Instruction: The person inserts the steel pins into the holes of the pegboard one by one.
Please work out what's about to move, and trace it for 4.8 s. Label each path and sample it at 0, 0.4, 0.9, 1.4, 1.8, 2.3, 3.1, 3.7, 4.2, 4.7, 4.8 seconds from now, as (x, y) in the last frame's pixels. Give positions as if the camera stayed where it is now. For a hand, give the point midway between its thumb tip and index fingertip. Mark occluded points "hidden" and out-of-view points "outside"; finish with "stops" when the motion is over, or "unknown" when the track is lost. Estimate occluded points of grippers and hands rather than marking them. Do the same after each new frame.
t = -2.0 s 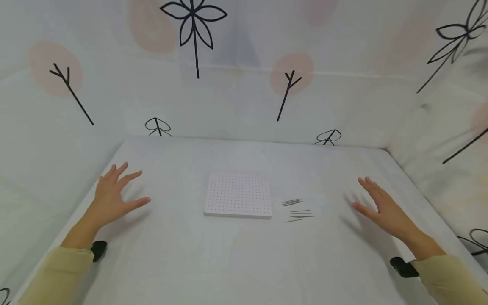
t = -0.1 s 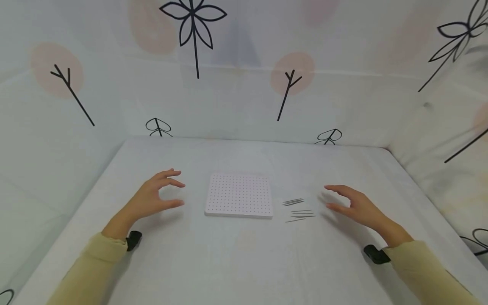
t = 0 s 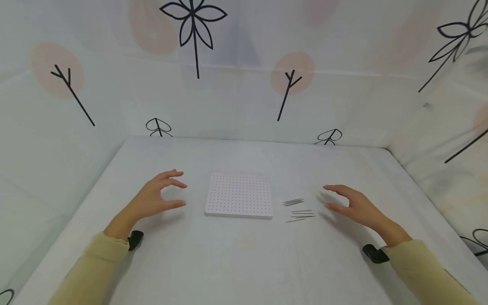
left hand: (191, 197) (197, 200) (203, 204) (210, 209) (216, 213) stops
right hand: (332, 198) (327, 198) (320, 199) (313, 199) (308, 199) (304, 201) (296, 203) (295, 203) (297, 199) (297, 194) (297, 193)

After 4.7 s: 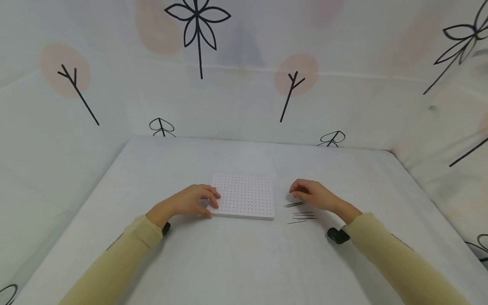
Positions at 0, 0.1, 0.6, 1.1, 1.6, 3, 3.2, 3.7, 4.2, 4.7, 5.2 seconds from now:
thin steel pin: (290, 193) (290, 193) (285, 197) (280, 199) (274, 199) (258, 200) (256, 200) (249, 201) (242, 201) stops
right hand: (298, 195) (298, 194) (294, 194) (289, 195) (284, 195) (267, 197) (265, 197) (259, 197) (252, 198) stops

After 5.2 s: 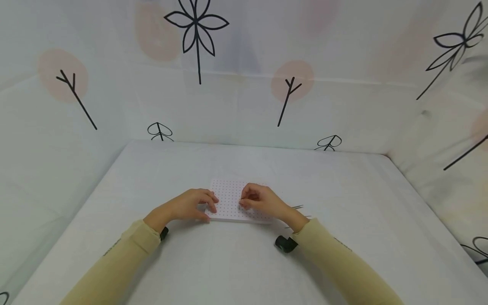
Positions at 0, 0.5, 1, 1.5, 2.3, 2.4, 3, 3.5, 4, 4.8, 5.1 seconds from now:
right hand: (249, 202) (249, 204) (258, 204) (265, 205) (279, 204) (281, 204) (293, 205) (300, 206) (299, 209) stops

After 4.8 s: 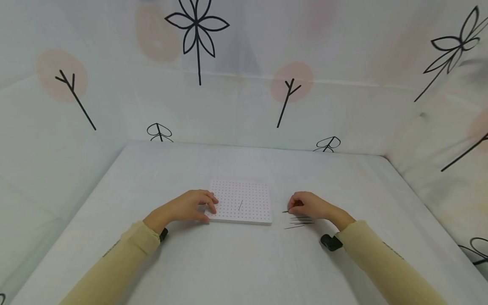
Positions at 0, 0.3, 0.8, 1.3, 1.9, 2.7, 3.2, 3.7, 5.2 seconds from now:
thin steel pin: (289, 211) (288, 210) (287, 205) (282, 201) (275, 205) (262, 205) (254, 206) (247, 209) (239, 211)
right hand: (297, 211) (296, 211) (296, 207) (291, 204) (284, 204) (270, 203) (263, 205) (256, 209) (247, 211)

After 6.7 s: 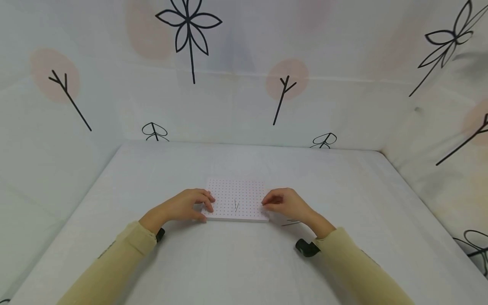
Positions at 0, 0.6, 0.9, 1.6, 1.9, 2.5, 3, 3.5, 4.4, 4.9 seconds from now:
thin steel pin: hidden hidden hidden (285, 205) (285, 205) (285, 205) (284, 206) (283, 206) (278, 198) (273, 200)
right hand: (270, 208) (280, 208) (283, 208) (291, 209) (294, 208) (292, 205) (291, 207) (291, 207) (286, 199) (281, 201)

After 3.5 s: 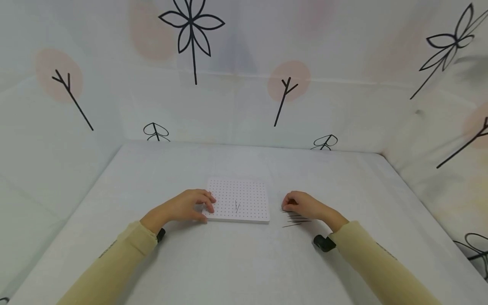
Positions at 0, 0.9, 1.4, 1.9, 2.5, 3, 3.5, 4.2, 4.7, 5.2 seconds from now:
thin steel pin: (284, 207) (279, 199) (274, 202) (267, 205) (258, 207) (249, 209) (243, 210) (238, 213) stops
right hand: (291, 209) (287, 200) (282, 202) (276, 203) (266, 205) (259, 207) (252, 209) (246, 213) (246, 214) (253, 215)

